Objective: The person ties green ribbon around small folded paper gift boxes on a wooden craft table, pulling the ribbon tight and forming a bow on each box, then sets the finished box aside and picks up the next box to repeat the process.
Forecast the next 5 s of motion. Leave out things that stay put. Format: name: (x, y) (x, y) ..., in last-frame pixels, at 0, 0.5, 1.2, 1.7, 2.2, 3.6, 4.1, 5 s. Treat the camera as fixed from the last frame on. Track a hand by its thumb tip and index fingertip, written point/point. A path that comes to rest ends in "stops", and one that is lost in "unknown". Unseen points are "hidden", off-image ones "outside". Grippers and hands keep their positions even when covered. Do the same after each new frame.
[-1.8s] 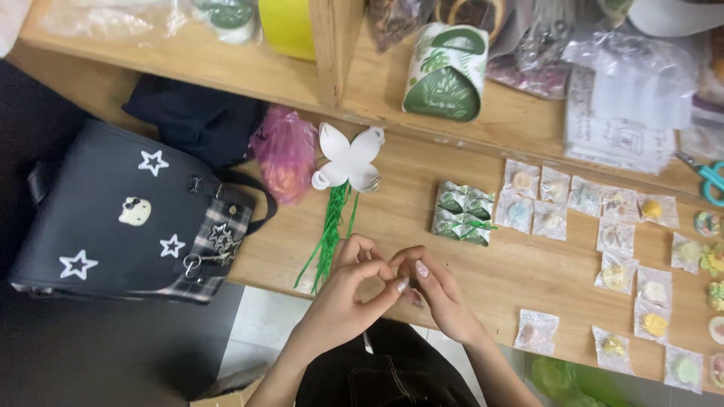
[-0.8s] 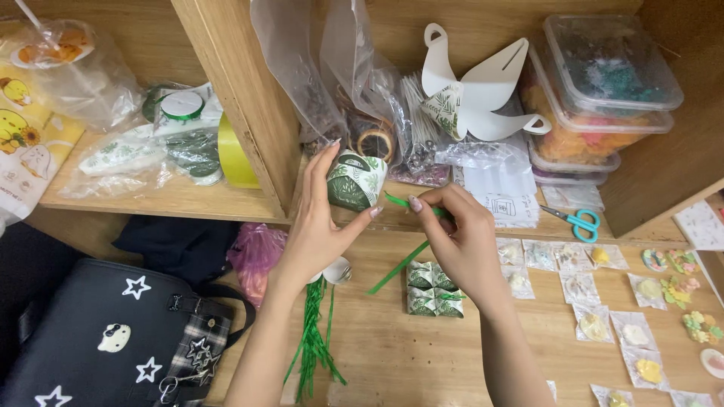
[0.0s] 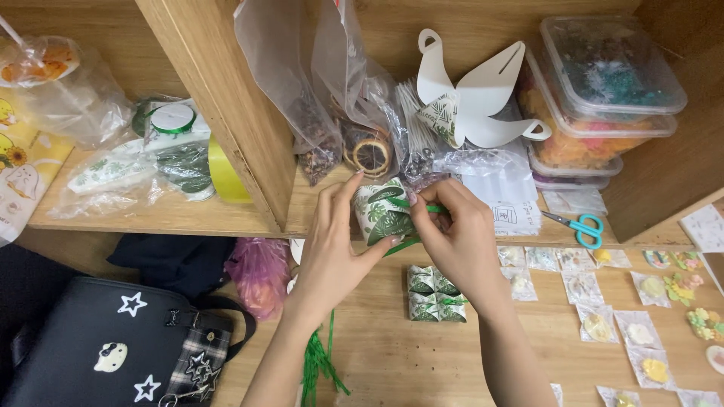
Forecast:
green ribbon strip: (427, 209) (407, 244) (415, 229) (408, 195) (413, 194) (426, 132) (411, 137) (415, 149)
left hand: (395, 242)/(363, 171) (393, 247)/(338, 183) (366, 198)/(361, 169) (347, 184)/(343, 182) (319, 141)/(352, 157) (440, 117)/(447, 103) (416, 113)/(424, 97) (404, 132)/(410, 120)
right hand: (414, 199)/(423, 205) (398, 190)/(400, 199) (392, 185)/(391, 183) (413, 187)/(408, 185) (515, 201)/(509, 189) (476, 88)/(472, 28) (434, 88)/(438, 95) (432, 136)/(430, 105)

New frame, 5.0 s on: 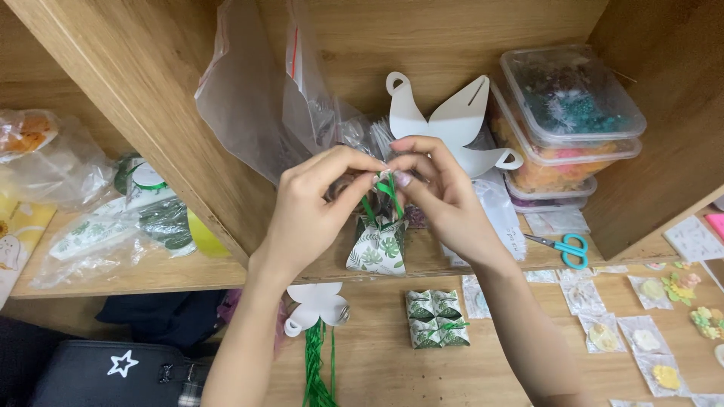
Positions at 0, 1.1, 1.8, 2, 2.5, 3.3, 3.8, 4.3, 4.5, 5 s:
green ribbon strip: (384, 194) (383, 210) (395, 217) (416, 201) (405, 213) (405, 236) (393, 236) (393, 218) (387, 212) (396, 215)
left hand: (370, 180)/(374, 168) (325, 209)/(322, 211) (315, 230)/(297, 227) (379, 234)/(338, 204) (391, 232)/(382, 235) (414, 248)/(393, 219) (389, 264)/(377, 251) (377, 211)/(383, 205) (373, 211)/(378, 198) (370, 209)/(359, 196)
right hand: (399, 178)/(394, 148) (452, 198)/(455, 194) (483, 217)/(488, 214) (465, 236)/(470, 216) (426, 222)/(430, 191) (419, 205)/(421, 225) (408, 216)/(415, 231) (414, 206)/(401, 212) (411, 212)/(399, 209) (411, 219)/(403, 203)

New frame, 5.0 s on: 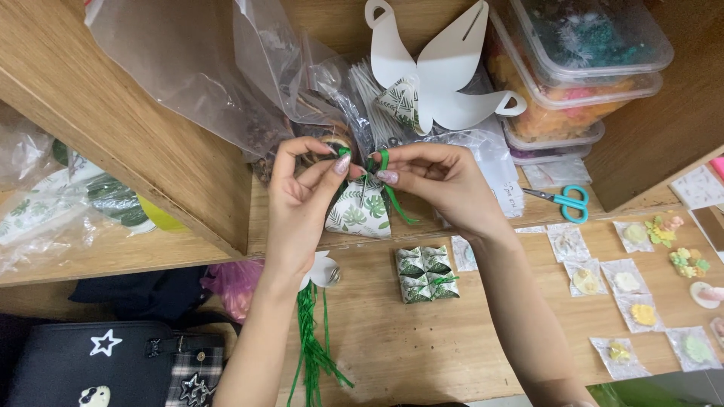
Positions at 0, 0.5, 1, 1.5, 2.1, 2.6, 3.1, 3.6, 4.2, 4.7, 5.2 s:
leaf-print paper gift box: (360, 208) (360, 208) (360, 208) (360, 208) (360, 208) (360, 208) (360, 208) (360, 208) (348, 219) (351, 215) (365, 217)
green ribbon strip: (374, 173) (373, 179) (370, 185) (371, 194) (365, 192) (363, 164) (375, 171) (368, 172) (360, 177) (351, 176) (355, 171)
left hand: (343, 167)/(329, 152) (372, 187)/(376, 163) (365, 191)/(370, 178) (360, 202)/(366, 187) (358, 198)/(367, 185) (359, 170)/(356, 158) (357, 187)/(359, 171) (356, 187)/(355, 156) (342, 188)/(345, 151) (341, 186)/(332, 154) (346, 179)/(335, 155)
right hand: (392, 177)/(383, 157) (390, 184)/(377, 166) (400, 180)/(397, 142) (449, 129)/(402, 141) (384, 185)/(373, 171) (384, 168)/(377, 156) (389, 189)/(391, 182) (385, 191)/(392, 172) (367, 193)/(369, 184) (366, 191)/(370, 185) (373, 186)/(364, 168)

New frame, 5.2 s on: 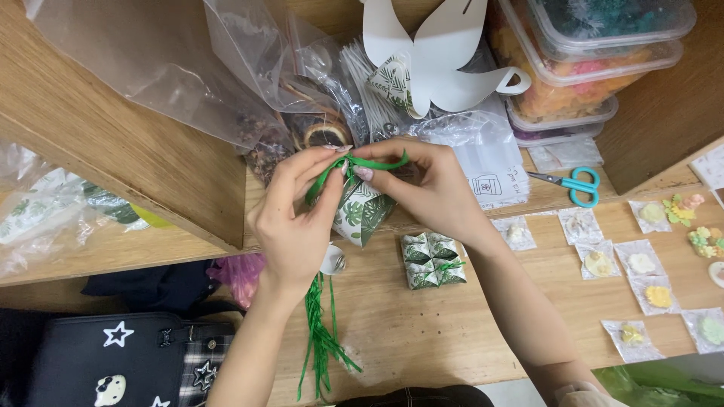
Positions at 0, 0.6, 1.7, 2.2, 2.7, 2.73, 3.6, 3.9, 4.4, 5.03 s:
leaf-print paper gift box: (362, 209) (365, 212) (358, 210) (362, 204) (379, 219) (381, 222) (439, 336) (450, 365) (443, 339) (389, 261)
green ribbon strip: (347, 162) (354, 164) (355, 169) (374, 167) (384, 203) (386, 207) (447, 316) (457, 347) (449, 331) (388, 256)
left hand: (338, 170)/(325, 146) (339, 171)/(326, 144) (328, 182)/(312, 140) (299, 192)/(269, 161) (425, 266)/(338, 195) (424, 263)/(342, 196) (428, 372)/(424, 303) (438, 394)/(439, 343) (435, 377)/(420, 320) (366, 385)/(353, 360)
right hand: (368, 176)/(358, 158) (377, 168)/(364, 159) (376, 164)/(378, 165) (418, 151)/(419, 154) (397, 167)/(402, 161) (399, 167)/(404, 159) (451, 323)/(443, 303) (463, 354)/(458, 340) (456, 340)/(451, 329) (390, 257)/(391, 242)

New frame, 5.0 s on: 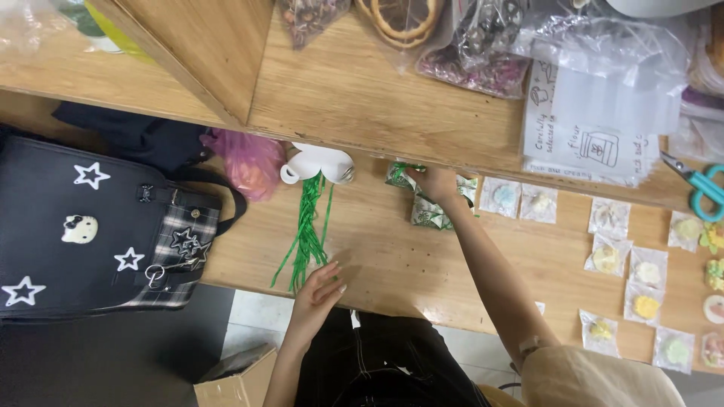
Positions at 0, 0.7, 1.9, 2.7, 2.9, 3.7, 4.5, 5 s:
leaf-print paper gift box: (427, 213) (427, 213) (437, 198) (444, 280) (452, 297) (343, 88) (359, 84) (359, 84)
left hand: (341, 291)/(334, 264) (343, 283)/(339, 258) (434, 199)/(434, 196) (436, 274)/(439, 267) (441, 315)/(446, 302) (322, 169)/(268, 77) (303, 252)/(286, 237) (301, 248)/(293, 250)
right hand: (406, 171)/(412, 153) (405, 174)/(412, 163) (449, 304)/(448, 295) (448, 329)/(495, 256) (449, 332)/(488, 255) (338, 157)/(369, 35) (380, 285)/(394, 263) (390, 255)/(398, 240)

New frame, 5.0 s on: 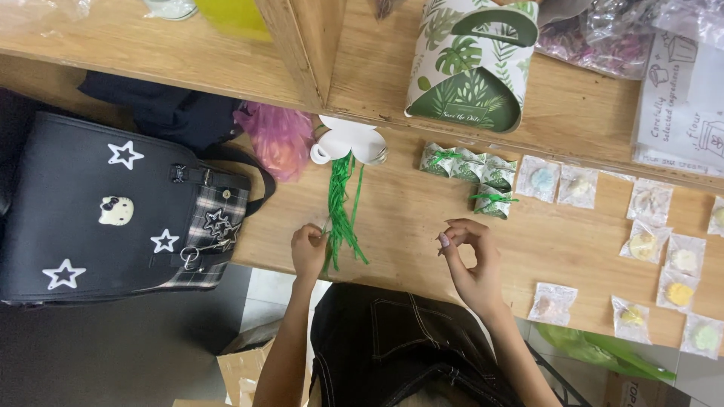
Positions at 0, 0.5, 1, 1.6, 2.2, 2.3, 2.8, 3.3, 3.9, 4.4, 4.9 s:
leaf-print paper gift box: (471, 64) (471, 64) (471, 64) (471, 64) (471, 64) (471, 64) (496, 34) (536, 40) (532, 34) (528, 34) (539, 26)
green ribbon strip: (328, 226) (340, 209) (459, 252) (469, 236) (578, 257) (604, 258) (665, 206) (635, 213) outside (598, 141) (627, 135)
left hand: (327, 234)/(319, 236) (345, 204)/(351, 208) (453, 272)/(436, 281) (467, 240)/(462, 234) (558, 220)/(527, 213) (570, 223)/(572, 194) (556, 98)/outside (591, 94)/outside outside (581, 4)/outside outside
right hand: (443, 240)/(453, 225) (424, 249)/(421, 237) (480, 252)/(476, 213) (489, 246)/(487, 245) (544, 225)/(535, 216) (569, 213)/(555, 205) (697, 101)/(710, 81) (701, 55)/outside (671, 24)/outside (681, 11)/outside (673, 4)/outside

